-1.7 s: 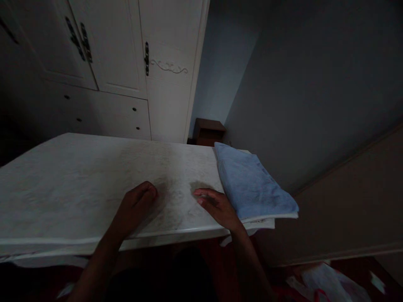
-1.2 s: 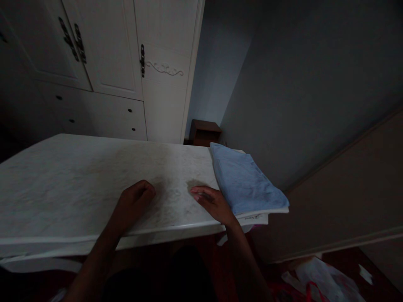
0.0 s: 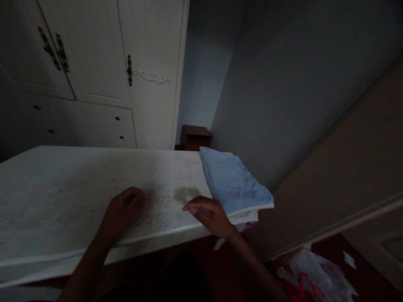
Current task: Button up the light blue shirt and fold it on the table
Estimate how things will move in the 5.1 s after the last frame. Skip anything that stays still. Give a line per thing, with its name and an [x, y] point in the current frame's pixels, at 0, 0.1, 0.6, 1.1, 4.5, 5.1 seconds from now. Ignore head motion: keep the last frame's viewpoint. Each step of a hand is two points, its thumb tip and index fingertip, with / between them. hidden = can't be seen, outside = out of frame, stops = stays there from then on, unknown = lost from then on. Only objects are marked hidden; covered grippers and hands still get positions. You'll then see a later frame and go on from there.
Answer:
light blue shirt: [232, 180] [232, 180] [230, 179] [231, 179] [160, 186] [162, 194]
right hand: [192, 209]/[184, 208] [202, 209]/[194, 205] [236, 163]/[234, 159] [235, 162]/[235, 162] [190, 108]/[187, 116] [170, 207]/[158, 192]

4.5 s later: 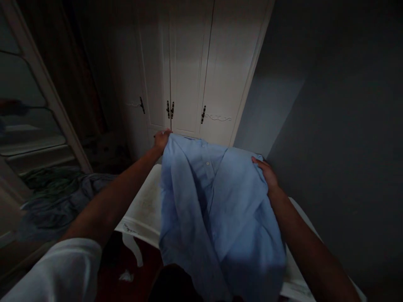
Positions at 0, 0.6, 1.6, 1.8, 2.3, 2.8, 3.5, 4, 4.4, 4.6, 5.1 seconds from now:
light blue shirt: [217, 214] [215, 219] [219, 213] [214, 211] [216, 212] [209, 210] [203, 211] stops
right hand: [249, 160]/[245, 162] [220, 234]/[213, 216] [275, 179]/[274, 179] [276, 194]/[281, 185] [230, 254]/[233, 255] [212, 245]/[213, 244] [207, 239]/[206, 240] [211, 237]/[209, 237] [209, 234]/[209, 235] [207, 236]/[207, 233] [211, 238]/[210, 241]

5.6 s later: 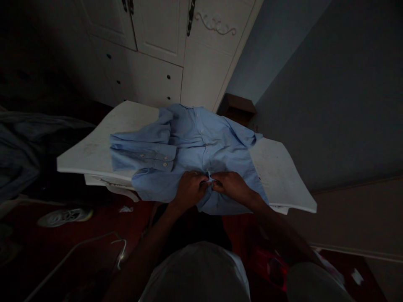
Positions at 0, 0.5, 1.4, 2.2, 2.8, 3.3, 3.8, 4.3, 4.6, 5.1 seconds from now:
left hand: [209, 182]/[209, 183] [211, 186]/[209, 184] [210, 182]/[209, 181] [209, 182]/[207, 172] [210, 183]/[208, 178] stops
right hand: [214, 184]/[212, 186] [210, 182]/[212, 187] [211, 185]/[205, 179] [211, 182]/[208, 182] [210, 184]/[209, 183] [211, 185]/[209, 184] [210, 187]/[208, 184] [211, 186]/[208, 185] [211, 184]/[209, 184] [221, 180]/[219, 181]

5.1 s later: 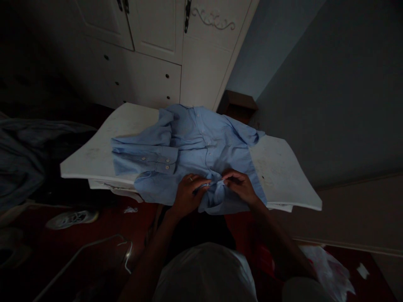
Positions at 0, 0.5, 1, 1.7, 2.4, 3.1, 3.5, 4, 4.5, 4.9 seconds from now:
left hand: [209, 186]/[212, 182] [216, 179]/[214, 172] [213, 178]/[214, 162] [212, 176]/[215, 168] [211, 175]/[214, 168] [210, 174]/[212, 171] [211, 175]/[212, 172] [214, 176]/[213, 169] stops
right hand: [224, 181]/[222, 182] [232, 183]/[228, 181] [213, 175]/[211, 173] [214, 176]/[213, 174] [215, 176]/[214, 177] [214, 176]/[215, 178] [215, 174]/[218, 180] [215, 173]/[213, 175] [217, 174]/[210, 172] [216, 176]/[209, 174]

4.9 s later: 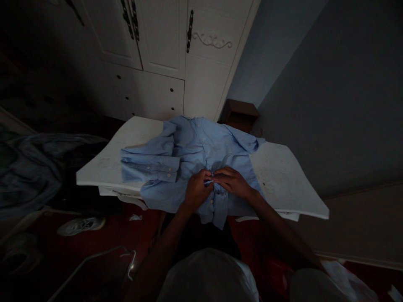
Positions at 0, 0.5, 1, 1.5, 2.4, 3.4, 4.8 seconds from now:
left hand: [212, 183]/[212, 176] [211, 183]/[212, 177] [204, 181]/[204, 177] [209, 182]/[209, 176] [214, 175]/[211, 174] [216, 170]/[212, 169] [212, 169]/[214, 169]
right hand: [216, 183]/[209, 181] [215, 181]/[211, 180] [230, 175]/[228, 176] [228, 189]/[223, 183] [215, 175]/[214, 176] [216, 167]/[216, 172] [215, 172]/[211, 172]

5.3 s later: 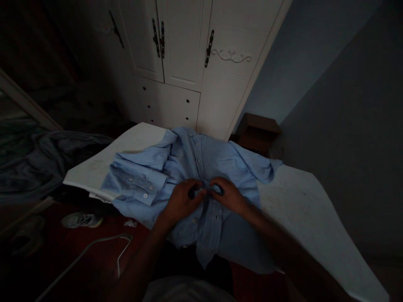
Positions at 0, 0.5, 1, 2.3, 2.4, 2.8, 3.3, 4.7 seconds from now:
left hand: [203, 190]/[203, 187] [208, 179]/[205, 171] [209, 174]/[212, 170] [213, 180]/[211, 177] [212, 179]/[211, 177] [210, 179]/[209, 178] [210, 179]/[209, 179] [207, 174]/[212, 179]
right hand: [210, 191]/[209, 187] [219, 183]/[214, 174] [217, 180]/[213, 174] [215, 176]/[211, 177] [215, 176]/[211, 176] [215, 179]/[208, 178] [214, 178]/[212, 181] [216, 178]/[213, 181]

